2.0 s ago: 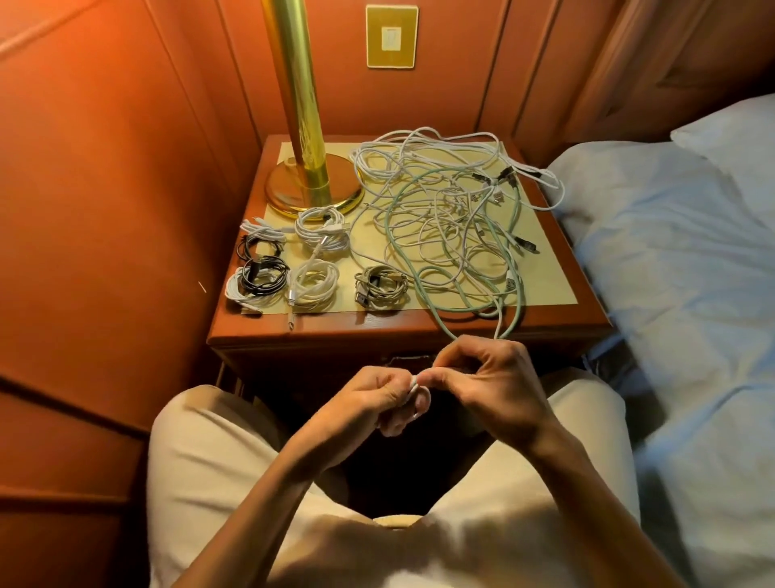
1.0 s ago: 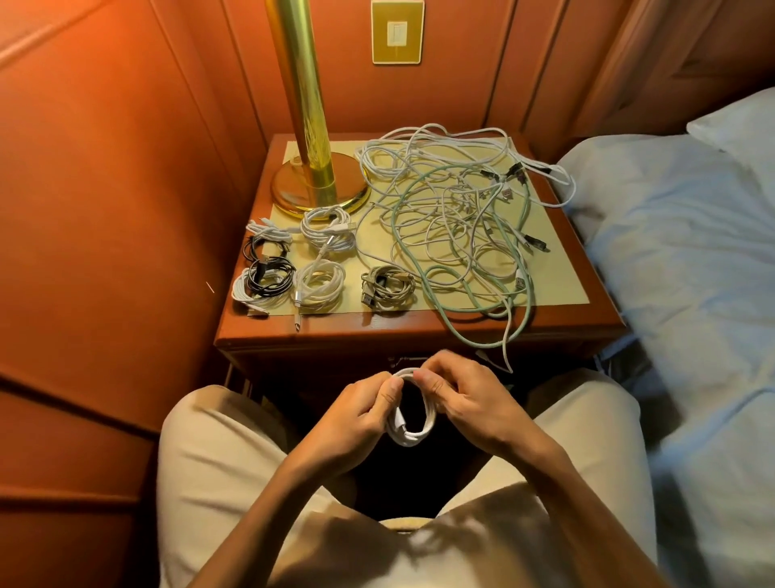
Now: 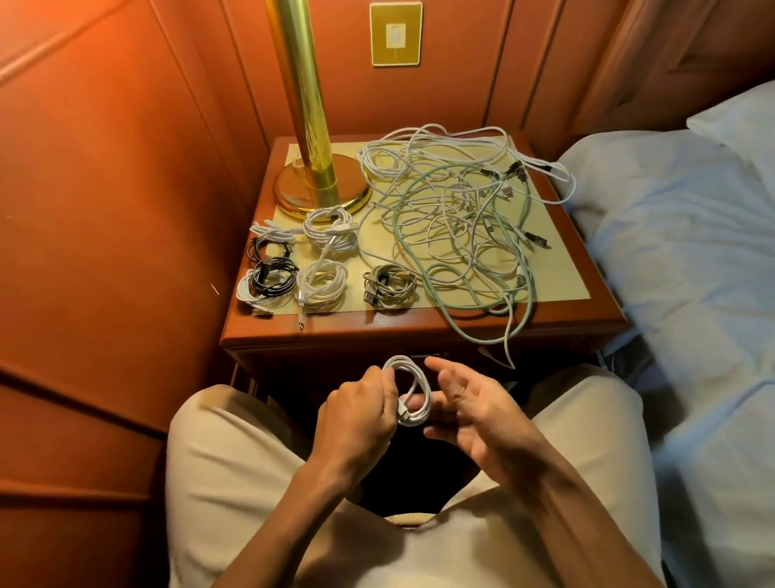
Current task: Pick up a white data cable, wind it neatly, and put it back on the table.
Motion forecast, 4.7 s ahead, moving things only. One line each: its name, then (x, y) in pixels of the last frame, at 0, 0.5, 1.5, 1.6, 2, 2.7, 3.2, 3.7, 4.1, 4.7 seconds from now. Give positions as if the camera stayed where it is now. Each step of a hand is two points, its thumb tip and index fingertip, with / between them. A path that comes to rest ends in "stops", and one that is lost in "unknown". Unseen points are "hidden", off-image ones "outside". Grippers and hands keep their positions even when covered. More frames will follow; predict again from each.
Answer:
white data cable: (407, 390) (412, 411) (402, 391) (412, 389) (434, 398) (427, 415) (435, 404) (428, 403) (419, 412) (422, 401)
left hand: (392, 366)/(387, 396) (399, 391)/(405, 413) (380, 371)/(389, 408) (392, 375)/(403, 408) (420, 374)/(426, 397) (415, 394)/(405, 419) (414, 400)/(394, 400) (399, 403)/(409, 398) (402, 424)/(415, 415) (421, 406)/(446, 395)
right hand: (431, 375)/(421, 360) (414, 409)/(409, 368) (445, 394)/(439, 390) (447, 390)/(438, 384) (456, 398)/(454, 378) (434, 427)/(427, 384) (439, 410)/(452, 391) (438, 409)/(445, 392) (427, 422)/(429, 399) (439, 402)/(435, 389)

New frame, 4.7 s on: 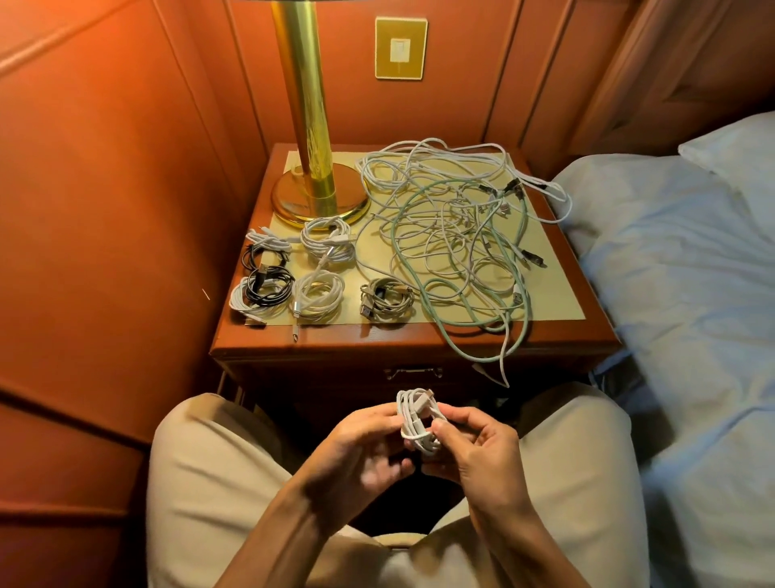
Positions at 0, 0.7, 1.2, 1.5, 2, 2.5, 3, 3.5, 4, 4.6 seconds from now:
white data cable: (418, 419) (416, 435) (427, 435) (446, 434) (422, 353) (362, 244) (375, 254) (425, 225) (438, 237) (396, 252)
left hand: (417, 427)/(442, 414) (410, 407)/(425, 433) (426, 413)/(412, 446) (442, 409)/(436, 442) (418, 334)/(404, 345) (328, 232)/(332, 228) (351, 257)/(354, 241) (380, 254)/(381, 255) (429, 220)/(415, 225) (395, 205)/(400, 205)
right hand: (435, 421)/(430, 408) (425, 413)/(413, 399) (434, 378)/(430, 392) (446, 382)/(444, 380) (412, 317)/(411, 302) (374, 226)/(371, 229) (385, 231)/(384, 235) (437, 210)/(434, 208) (456, 232)/(457, 228) (411, 237)/(411, 238)

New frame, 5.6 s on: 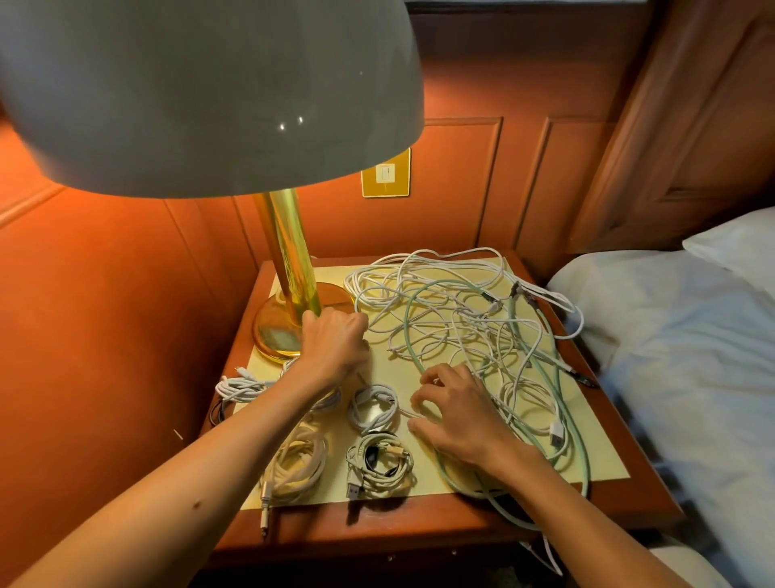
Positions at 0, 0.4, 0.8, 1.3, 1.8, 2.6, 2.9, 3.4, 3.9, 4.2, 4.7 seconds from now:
white data cable: (406, 352) (409, 360) (425, 362) (430, 381) (440, 370) outside outside (388, 587) outside outside (378, 564)
left hand: (359, 335)/(358, 331) (374, 346)/(374, 336) (385, 325)/(383, 319) (364, 288)/(374, 280) (436, 401)/(448, 389) (365, 576)/(399, 567) outside (369, 539)/(383, 552) outside outside outside
right hand: (407, 414)/(408, 397) (435, 364)/(436, 378) (444, 380)/(444, 386) (467, 437)/(449, 430) (480, 249)/(441, 266) outside outside/(415, 575) (401, 587)/(377, 545) outside outside (409, 585)/(382, 565)

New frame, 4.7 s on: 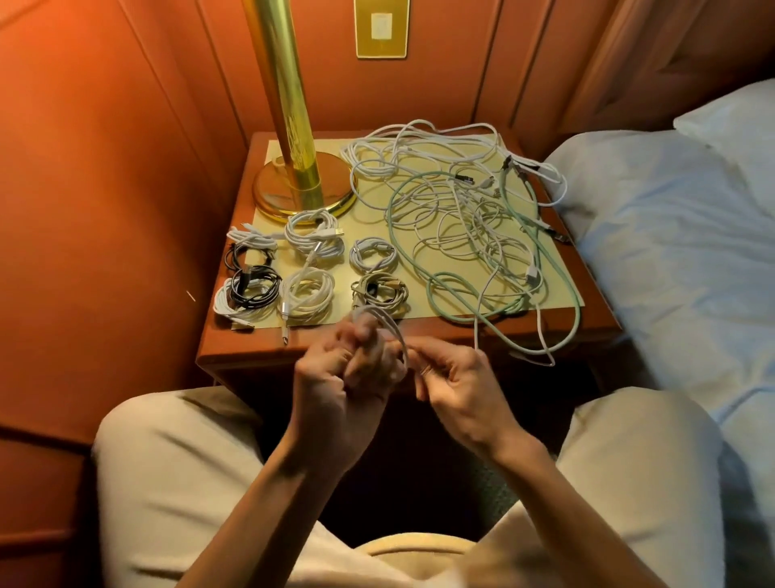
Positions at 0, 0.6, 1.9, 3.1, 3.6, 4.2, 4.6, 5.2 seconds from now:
white data cable: (385, 330) (423, 352) (415, 244) (384, 203) (368, 207) (382, 238) (383, 385) (327, 368)
left hand: (376, 340)/(369, 341) (417, 340)/(434, 361) (397, 245)/(409, 269) (362, 168)/(352, 193) (334, 200)/(323, 220) (347, 227)/(345, 245) (369, 366)/(366, 388) (328, 347)/(345, 351)
right hand: (407, 354)/(386, 342) (433, 321)/(418, 321) (454, 216)/(456, 211) (426, 210)/(431, 217) (491, 143)/(460, 190) (437, 262)/(425, 263) (418, 377)/(410, 348) (386, 438)/(368, 428)

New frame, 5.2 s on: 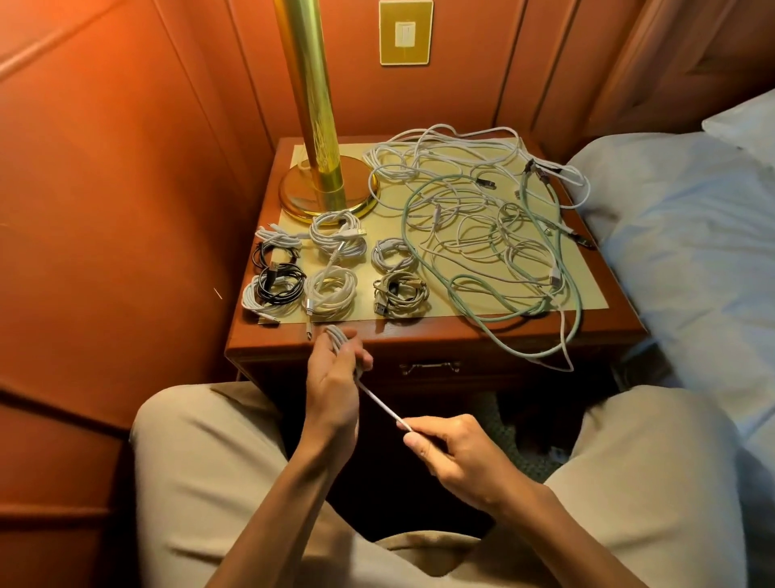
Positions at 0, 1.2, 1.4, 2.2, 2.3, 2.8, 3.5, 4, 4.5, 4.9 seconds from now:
white data cable: (349, 364) (406, 396) (419, 390) (441, 411) (442, 410) (449, 409) (418, 413) (400, 412) (429, 427) (421, 426)
left hand: (350, 344)/(366, 348) (392, 355)/(409, 386) (399, 354)/(428, 376) (423, 374)/(425, 416) (424, 377)/(422, 415) (433, 381)/(442, 410) (397, 386)/(396, 406) (381, 383)/(390, 411) (409, 401)/(420, 424) (410, 395)/(413, 436)
right hand: (405, 435)/(387, 424) (418, 377)/(406, 391) (427, 370)/(420, 391) (432, 416)/(422, 411) (438, 406)/(425, 397) (459, 400)/(438, 376) (443, 409)/(443, 422) (432, 421)/(425, 416) (437, 429)/(441, 414) (421, 434)/(425, 405)

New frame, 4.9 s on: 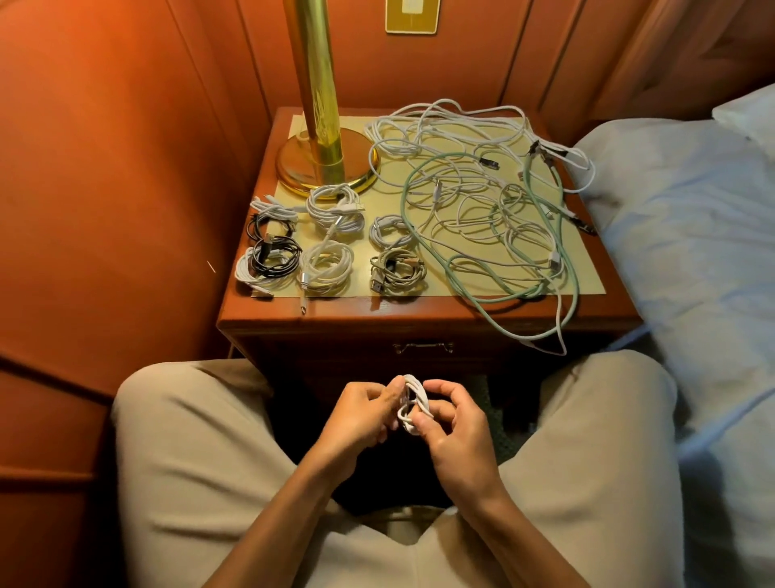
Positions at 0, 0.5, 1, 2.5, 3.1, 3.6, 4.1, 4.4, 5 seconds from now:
white data cable: (413, 404) (421, 407) (420, 404) (414, 404) (410, 412) (412, 379) (371, 212) (388, 214) (395, 222)
left hand: (403, 373)/(405, 413) (407, 412)/(384, 395) (412, 417)/(402, 385) (399, 386)/(417, 396) (404, 392)/(417, 407) (389, 358)/(409, 364) (334, 218)/(341, 219) (354, 205)/(354, 191) (358, 202)/(356, 187)
right hand: (413, 412)/(418, 384) (423, 423)/(417, 408) (431, 407)/(418, 408) (412, 414)/(422, 442) (414, 406)/(415, 395) (424, 363)/(420, 360) (388, 203)/(383, 214) (400, 199)/(398, 206) (415, 189)/(426, 172)

